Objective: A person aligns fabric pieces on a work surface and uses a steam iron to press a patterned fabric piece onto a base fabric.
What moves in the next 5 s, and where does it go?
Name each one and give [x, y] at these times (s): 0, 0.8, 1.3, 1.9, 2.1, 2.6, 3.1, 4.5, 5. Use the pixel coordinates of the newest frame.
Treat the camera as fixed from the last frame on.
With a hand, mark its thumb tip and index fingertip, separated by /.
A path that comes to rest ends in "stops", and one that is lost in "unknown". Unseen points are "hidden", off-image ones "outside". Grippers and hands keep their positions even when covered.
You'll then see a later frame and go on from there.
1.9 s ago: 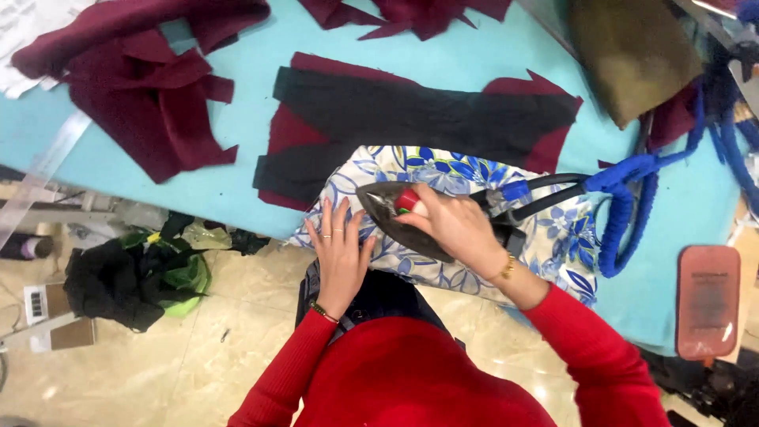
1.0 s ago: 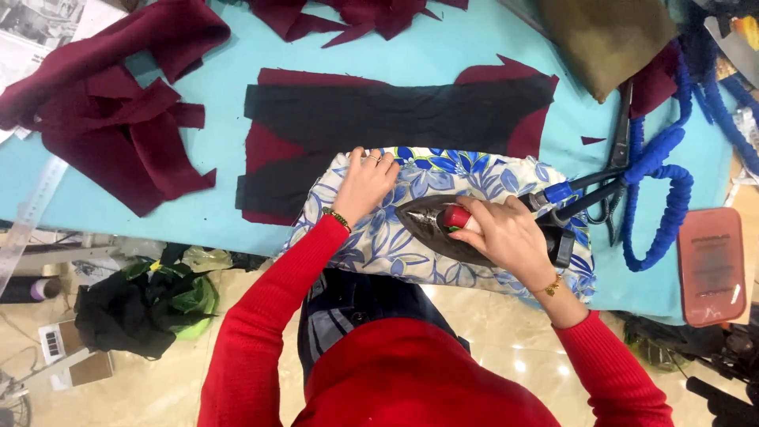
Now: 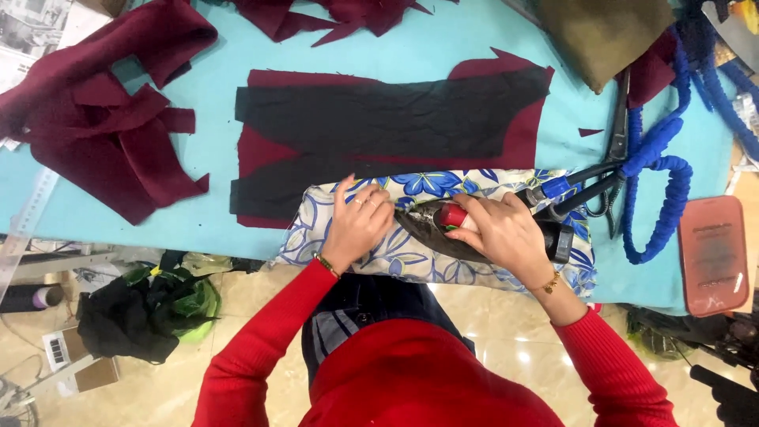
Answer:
steam iron with red handle: [470, 228] [473, 230] [472, 229] [468, 222] [466, 201] [448, 181] [444, 175] [420, 163] [423, 159]
blue and white floral fabric: [436, 235] [445, 213] [447, 208] [445, 208] [441, 211] stops
left hand: [392, 205]/[390, 206] [385, 125]/[383, 128] [439, 162]/[440, 158] [374, 140]/[372, 128] [363, 146]/[351, 129] [360, 136]/[352, 134] [351, 123]/[350, 104] [311, 162]/[284, 131] [378, 194]/[353, 156]
right hand: [447, 235]/[454, 198] [449, 235]/[459, 199] [450, 235]/[459, 200] [445, 221]/[469, 190] [442, 189]/[470, 163] [420, 177]/[443, 146] [414, 170]/[432, 138] [395, 151]/[413, 126] [391, 150]/[412, 121]

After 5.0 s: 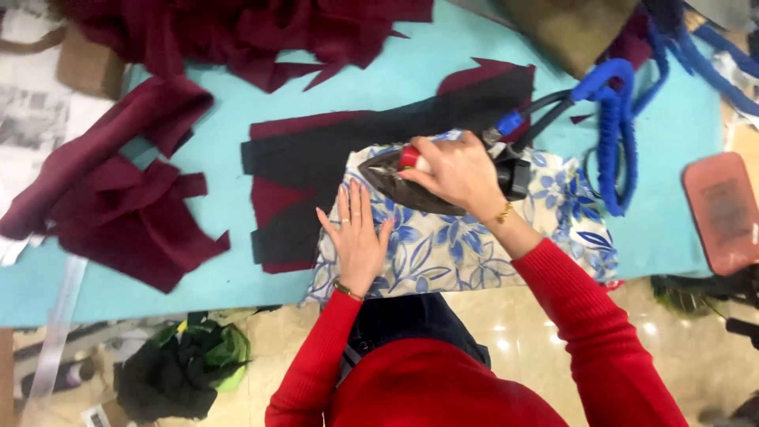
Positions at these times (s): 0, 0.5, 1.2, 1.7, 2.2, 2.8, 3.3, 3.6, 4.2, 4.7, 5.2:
steam iron with red handle: [432, 178] [431, 179] [515, 227] [525, 227] [525, 227] [525, 227] [525, 227] [525, 227] [522, 223] [492, 183] [480, 131]
black fabric piece: [374, 130] [374, 130] [374, 130] [374, 130] [381, 131] [385, 130] [379, 135] [378, 135] [399, 128] stops
left hand: [394, 218]/[364, 187] [421, 236]/[393, 203] [439, 224]/[415, 192] [439, 220]/[419, 188] [460, 186]/[449, 167] [467, 180]/[456, 156] [472, 173]/[463, 148] [473, 164]/[467, 138] [428, 184]/[416, 152] [422, 193]/[410, 160] [421, 192]/[406, 161]
right hand: [401, 176]/[415, 145] [408, 177]/[415, 150] [503, 222]/[505, 196] [513, 133]/[507, 130] [466, 142]/[467, 133] [506, 117]/[498, 99] [532, 81]/[522, 61] [528, 80]/[515, 71] [517, 228]/[498, 191] [483, 160]/[492, 129] [482, 86]/[499, 72]

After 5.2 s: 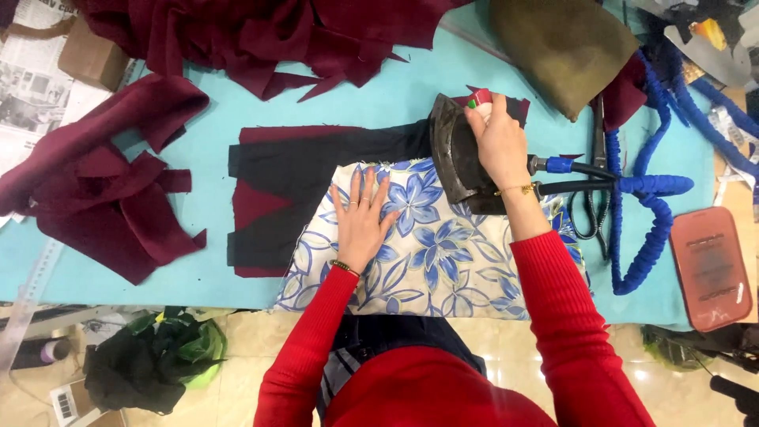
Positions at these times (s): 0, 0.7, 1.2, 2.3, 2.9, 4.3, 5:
steam iron with red handle: [466, 154] [468, 153] [483, 185] [515, 133] [514, 143] [491, 133] [499, 152]
left hand: [400, 208]/[389, 175] [392, 166]/[375, 135] [395, 164]/[377, 132] [395, 166]/[376, 133] [393, 164]/[375, 133] [390, 166]/[372, 133] [358, 184]/[325, 158]
right hand: [467, 111]/[487, 99] [472, 108]/[490, 101] [488, 150]/[508, 142] [533, 83]/[545, 98] [531, 95]/[550, 105] [502, 86]/[520, 93] [510, 106]/[527, 114]

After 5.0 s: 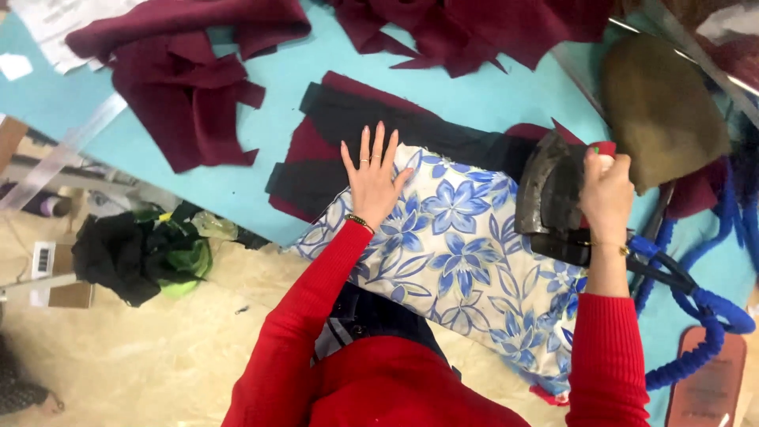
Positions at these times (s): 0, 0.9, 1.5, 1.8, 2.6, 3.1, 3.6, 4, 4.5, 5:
steam iron with red handle: [557, 192] [499, 219] [479, 167] [479, 176] [473, 176] [473, 181] [478, 183] stops
left hand: [414, 166]/[396, 129] [406, 165]/[387, 131] [399, 164]/[382, 129] [411, 163]/[397, 130] [442, 253]/[441, 213] stops
right hand: [593, 152]/[604, 166] [487, 203]/[495, 177] [462, 155]/[481, 135] [465, 156]/[486, 137] [461, 152]/[487, 134] [455, 160]/[483, 134] [458, 161]/[487, 139] stops

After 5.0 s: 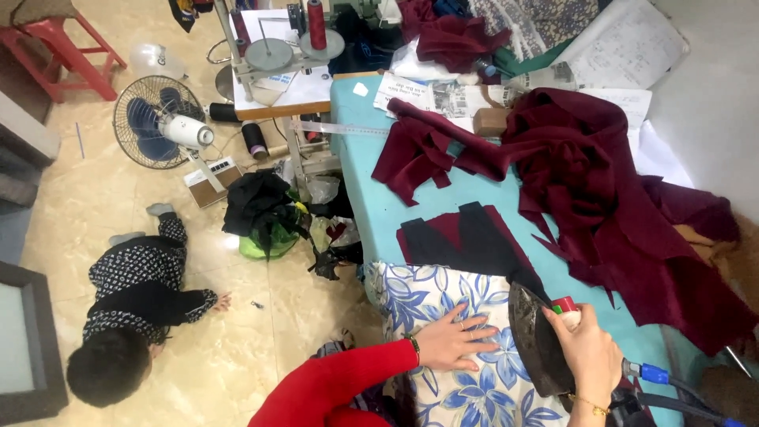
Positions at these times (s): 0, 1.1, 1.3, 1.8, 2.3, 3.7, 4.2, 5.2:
steam iron with red handle: [550, 340] [546, 335] [549, 337] [549, 333] [546, 334] [529, 346] [499, 301] [512, 267]
left hand: [478, 371]/[500, 345] [462, 313]/[483, 300] [458, 274]/[475, 259] [466, 242]/[484, 227] [466, 242]/[483, 227] [460, 239]/[481, 225] [461, 237]/[481, 224] [459, 232]/[473, 213]
right hand: [545, 310]/[577, 321] [543, 318]/[574, 320] [544, 321]/[574, 325] [544, 322]/[574, 321] [546, 322]/[575, 326] [528, 329]/[544, 333] [501, 287]/[524, 294] [515, 243]/[535, 256]

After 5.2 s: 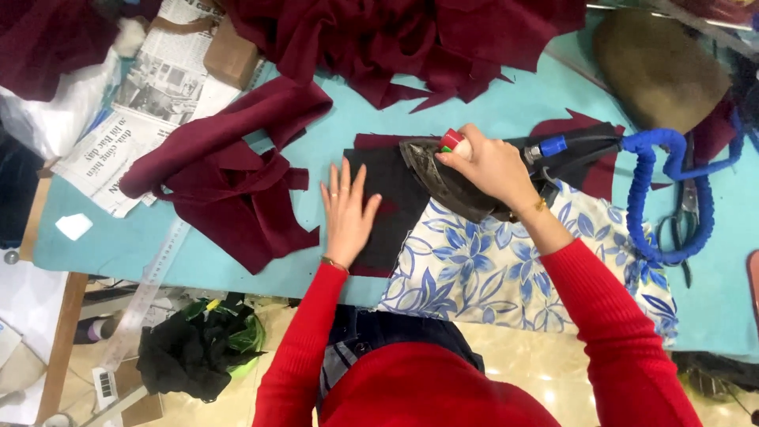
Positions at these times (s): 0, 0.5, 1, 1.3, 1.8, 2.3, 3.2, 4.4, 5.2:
steam iron with red handle: [460, 178] [459, 178] [467, 209] [456, 211] [422, 181] [425, 183] [476, 230] [487, 220] [516, 171]
left hand: [380, 198]/[364, 167] [396, 264]/[381, 228] [392, 260]/[375, 226] [390, 258]/[371, 227] [385, 258]/[368, 227] [377, 203]/[367, 169] [368, 197]/[368, 168] [362, 193]/[369, 168] [361, 193]/[367, 169]
right hand: [438, 160]/[457, 141] [438, 157]/[456, 140] [448, 187]/[467, 172] [442, 199]/[459, 181] [403, 162]/[426, 152] [401, 162]/[424, 151] [462, 231]/[477, 210] [464, 220]/[483, 197] [495, 156]/[517, 143]

